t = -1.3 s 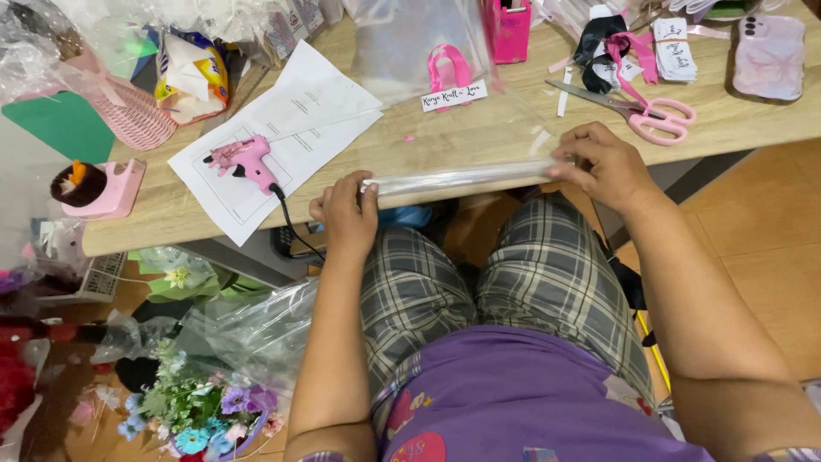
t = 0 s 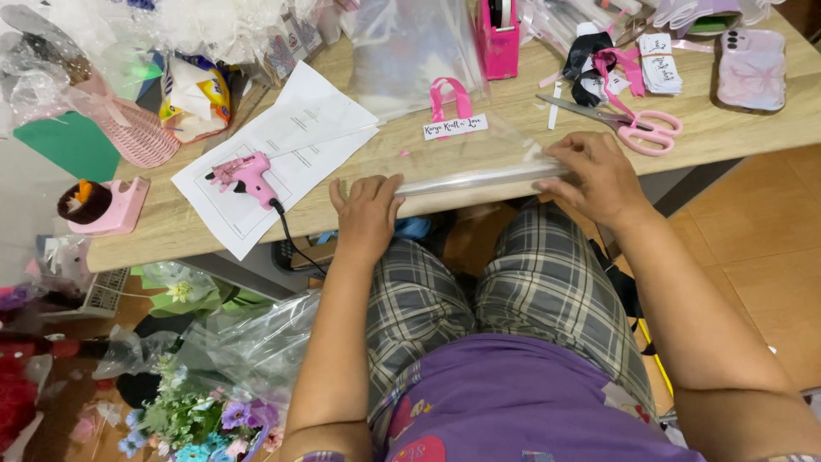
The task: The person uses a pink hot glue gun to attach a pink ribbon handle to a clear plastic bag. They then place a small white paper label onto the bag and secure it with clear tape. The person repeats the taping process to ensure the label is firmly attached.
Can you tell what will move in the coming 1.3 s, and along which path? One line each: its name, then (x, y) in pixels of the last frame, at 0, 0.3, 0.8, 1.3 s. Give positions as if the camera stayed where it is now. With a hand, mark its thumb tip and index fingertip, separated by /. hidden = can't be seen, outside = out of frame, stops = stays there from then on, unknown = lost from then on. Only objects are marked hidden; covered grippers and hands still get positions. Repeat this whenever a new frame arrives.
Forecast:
left hand: (401, 198)/(397, 178) (400, 199)/(396, 175) (403, 197)/(402, 177) (424, 206)/(431, 201)
right hand: (541, 182)/(545, 153) (542, 178)/(539, 155) (539, 185)/(538, 159) (533, 186)/(534, 168)

